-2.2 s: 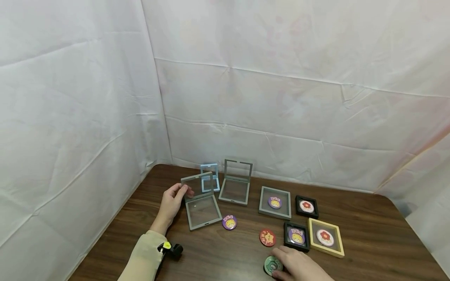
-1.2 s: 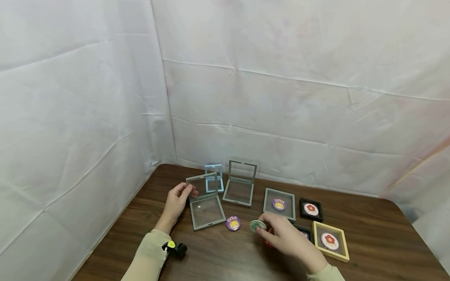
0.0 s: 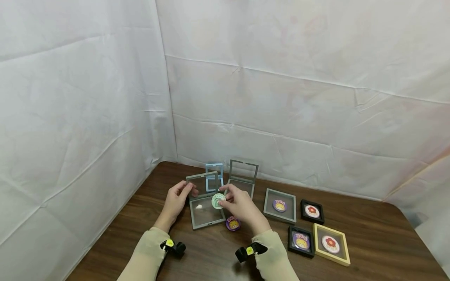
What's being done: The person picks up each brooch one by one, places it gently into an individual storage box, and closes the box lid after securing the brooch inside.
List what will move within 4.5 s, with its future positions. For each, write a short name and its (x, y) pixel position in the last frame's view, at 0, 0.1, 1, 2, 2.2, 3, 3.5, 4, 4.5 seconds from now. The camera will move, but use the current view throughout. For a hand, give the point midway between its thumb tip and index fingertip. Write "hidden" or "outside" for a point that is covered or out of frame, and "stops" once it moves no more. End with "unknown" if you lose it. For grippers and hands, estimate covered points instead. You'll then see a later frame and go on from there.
round green brooch: hidden (218, 200) (210, 206) stops

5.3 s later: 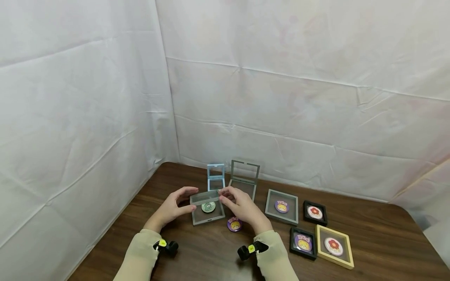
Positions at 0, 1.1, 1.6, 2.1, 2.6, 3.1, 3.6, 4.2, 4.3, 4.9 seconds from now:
left hand: (194, 199) (198, 206) stops
right hand: (218, 197) (218, 207) stops

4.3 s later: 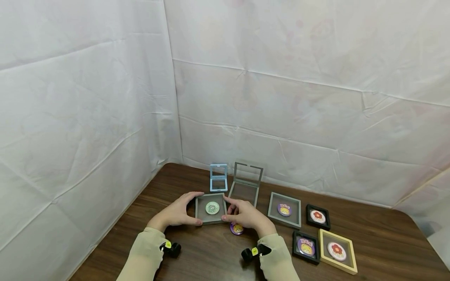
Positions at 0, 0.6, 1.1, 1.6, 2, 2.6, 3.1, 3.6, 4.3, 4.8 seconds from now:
left hand: (202, 208) (202, 208) (201, 209) (201, 209) (201, 209) (201, 209) (201, 209) (200, 196) (207, 171) (212, 173)
right hand: (221, 208) (221, 209) (221, 209) (224, 217) (233, 221) (240, 224) (237, 228) stops

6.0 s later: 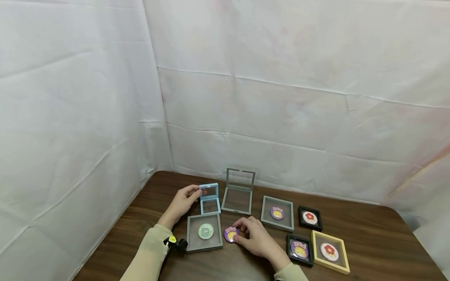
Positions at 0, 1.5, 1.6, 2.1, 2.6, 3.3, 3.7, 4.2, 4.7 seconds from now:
round purple and yellow brooch: (231, 234) (233, 212) (232, 210) (223, 199) (217, 203) (213, 204) stops
right hand: (232, 237) (236, 211) (234, 208) (225, 196) (218, 200) (215, 203) (215, 204) stops

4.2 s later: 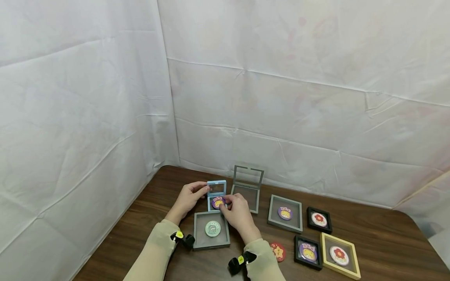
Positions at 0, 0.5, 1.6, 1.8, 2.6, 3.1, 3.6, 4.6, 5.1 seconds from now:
left hand: (207, 188) (207, 187) (208, 189) (208, 191) (210, 198) stops
right hand: (220, 203) (219, 204) (225, 187) (224, 190) (225, 199) (225, 204) (224, 200) stops

